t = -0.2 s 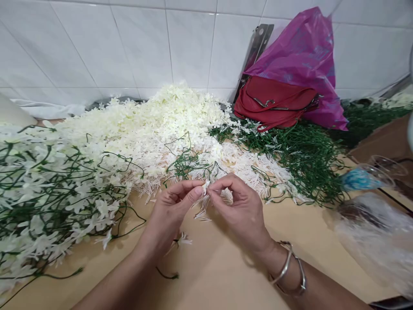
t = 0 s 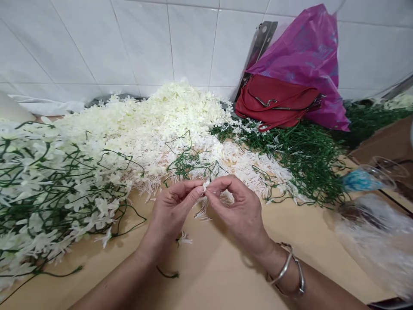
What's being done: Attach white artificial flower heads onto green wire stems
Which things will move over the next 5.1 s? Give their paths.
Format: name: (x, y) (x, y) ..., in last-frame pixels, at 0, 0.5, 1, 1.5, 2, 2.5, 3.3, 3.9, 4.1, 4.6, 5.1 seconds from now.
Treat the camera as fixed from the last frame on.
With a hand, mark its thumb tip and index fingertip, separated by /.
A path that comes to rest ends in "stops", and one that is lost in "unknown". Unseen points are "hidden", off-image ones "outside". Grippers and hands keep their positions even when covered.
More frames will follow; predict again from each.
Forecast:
green wire stem with a white flower: (163, 272) (163, 272) (163, 272) (163, 272) (168, 243) (162, 266) (174, 234) (181, 228) (180, 225) (175, 225) (176, 227)
white flower head: (205, 186) (204, 186) (204, 191) (203, 191) (219, 180) (214, 182) (195, 217) (191, 218) (188, 216) (187, 217) (190, 214)
left hand: (206, 187)/(206, 184) (199, 187)/(201, 184) (199, 190)/(204, 188) (195, 189)/(191, 179) (169, 264)/(169, 278) (172, 214)/(183, 209) (182, 219)/(185, 226) (185, 217)/(184, 229) (184, 215)/(184, 226) (184, 218)/(185, 226) (185, 217)/(188, 221)
right hand: (210, 190)/(210, 189) (216, 183)/(215, 184) (209, 190)/(206, 193) (210, 187)/(208, 189) (216, 180)/(225, 180) (212, 184)/(219, 185) (193, 215)/(197, 216) (189, 214)/(192, 215) (188, 214)/(190, 215) (182, 217)/(189, 217) (185, 216)/(190, 211)

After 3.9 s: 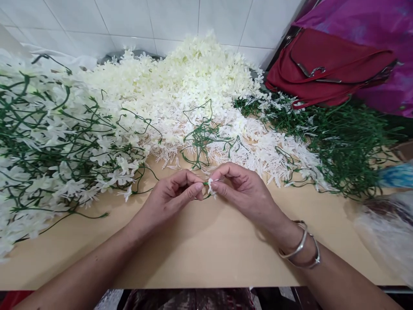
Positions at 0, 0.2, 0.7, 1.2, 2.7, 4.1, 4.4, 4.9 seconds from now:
white flower head: hidden hidden hidden hidden hidden (208, 176) (208, 175) (204, 168)
white plastic stamen: hidden hidden hidden hidden hidden hidden (237, 165) (220, 168)
right hand: (209, 182)/(211, 184) (207, 182)/(209, 184) (203, 183)/(208, 185) (206, 183)/(209, 180) (243, 152)/(239, 152) (247, 153)/(246, 156) (240, 163)/(238, 166) (223, 168)/(220, 169)

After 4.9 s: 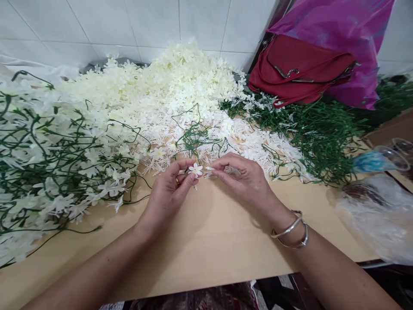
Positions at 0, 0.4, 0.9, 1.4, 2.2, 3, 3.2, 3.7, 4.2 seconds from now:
white flower head: (196, 171) (200, 172) (205, 175) (202, 171) (210, 172) (203, 183) (202, 183) (203, 178) (217, 166)
green wire stem: hidden hidden hidden hidden hidden hidden hidden (200, 134) (194, 158)
left hand: (199, 173)/(197, 162) (201, 177)/(200, 165) (204, 178)/(208, 170) (205, 172)/(201, 168) (204, 175)/(208, 173) (212, 129)/(209, 126) (212, 118)/(212, 114) (204, 119)/(201, 121) (196, 146)/(187, 151)
right hand: (213, 170)/(211, 171) (209, 178)/(212, 184) (208, 179)/(211, 183) (205, 174)/(212, 180) (210, 170)/(208, 172) (208, 179)/(205, 188) (208, 179)/(202, 187) (210, 175)/(203, 181) (220, 162)/(218, 161)

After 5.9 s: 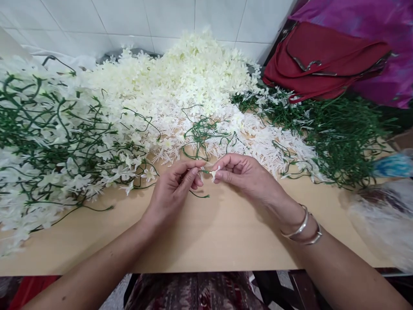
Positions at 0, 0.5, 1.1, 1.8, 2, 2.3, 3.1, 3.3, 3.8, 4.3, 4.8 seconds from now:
white flower head: (214, 175) (214, 176) (211, 179) (212, 179) (211, 181) (210, 182) (219, 194) stops
green wire stem: (194, 189) (193, 194) (191, 198) (195, 199) (194, 197) (195, 196) (205, 218) (197, 208) stops
white plastic stamen: hidden hidden hidden hidden hidden hidden hidden (212, 166) (223, 156) (225, 152) (221, 158)
left hand: (200, 169)/(207, 164) (208, 173)/(205, 170) (209, 177)/(200, 169) (208, 177)/(206, 182) (207, 179)/(207, 185) (207, 178)/(207, 185) (211, 192)/(213, 192) (200, 176)/(202, 176) (186, 166)/(191, 158) (190, 168)/(197, 164) (180, 141)/(189, 140)
right hand: (212, 173)/(215, 172) (211, 174)/(215, 173) (207, 178)/(209, 178) (206, 178)/(213, 177) (204, 182)/(212, 181) (206, 178)/(212, 180) (216, 162)/(212, 158) (215, 165)/(212, 167) (226, 157)/(225, 157) (228, 155)/(226, 156) (226, 157)/(220, 159)

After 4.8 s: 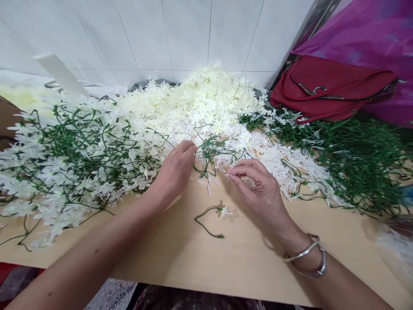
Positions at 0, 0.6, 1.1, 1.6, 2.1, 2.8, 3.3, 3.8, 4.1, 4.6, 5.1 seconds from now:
white flower head: (225, 212) (225, 212) (225, 212) (225, 212) (225, 212) (225, 212) (225, 212) (250, 229) (232, 210) (232, 220) (233, 223)
green wire stem: (197, 220) (197, 220) (197, 220) (197, 220) (197, 220) (197, 220) (215, 217) (235, 234) (211, 211) (210, 216) (209, 219)
white flower head: hidden (210, 163) (226, 175) (229, 173) (228, 173) (234, 176) (241, 170) (236, 173) (225, 188) (221, 192) (221, 194)
white plastic stamen: (228, 176) (236, 174) (230, 177) hidden hidden hidden hidden hidden hidden hidden hidden
left hand: (191, 158)/(199, 157) (210, 161)/(207, 159) (228, 176)/(223, 172) (235, 181)/(229, 174) (233, 177)/(224, 172) (227, 187)/(231, 176) (220, 236)/(220, 241) (231, 228)/(230, 232) (215, 192)/(213, 192) (217, 196)/(216, 197) (218, 198)/(217, 199)
right hand: (233, 175)/(227, 176) (238, 174)/(238, 175) (233, 177)/(231, 180) (233, 175)/(233, 181) (234, 175)/(234, 181) (233, 176)/(241, 179) (240, 170)/(245, 164) (235, 173)/(236, 172) (226, 186)/(229, 186) (218, 191)/(223, 192) (218, 194)/(223, 194)

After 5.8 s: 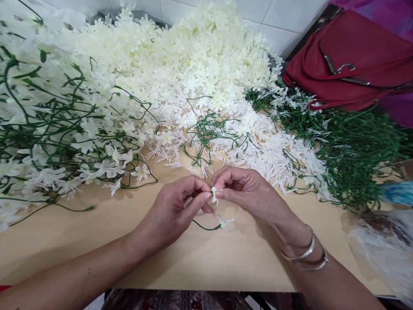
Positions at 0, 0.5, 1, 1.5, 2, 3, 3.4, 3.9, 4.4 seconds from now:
white plastic stamen: hidden hidden hidden hidden hidden (222, 170) (230, 168) (220, 181) hidden
right hand: (211, 194)/(217, 193) (217, 193)/(216, 177) (215, 195)/(220, 192) (212, 197)/(217, 192) (216, 186)/(213, 184) (223, 168)/(215, 172) (236, 169)/(235, 170) (220, 182)/(222, 196) (219, 178)/(218, 162)

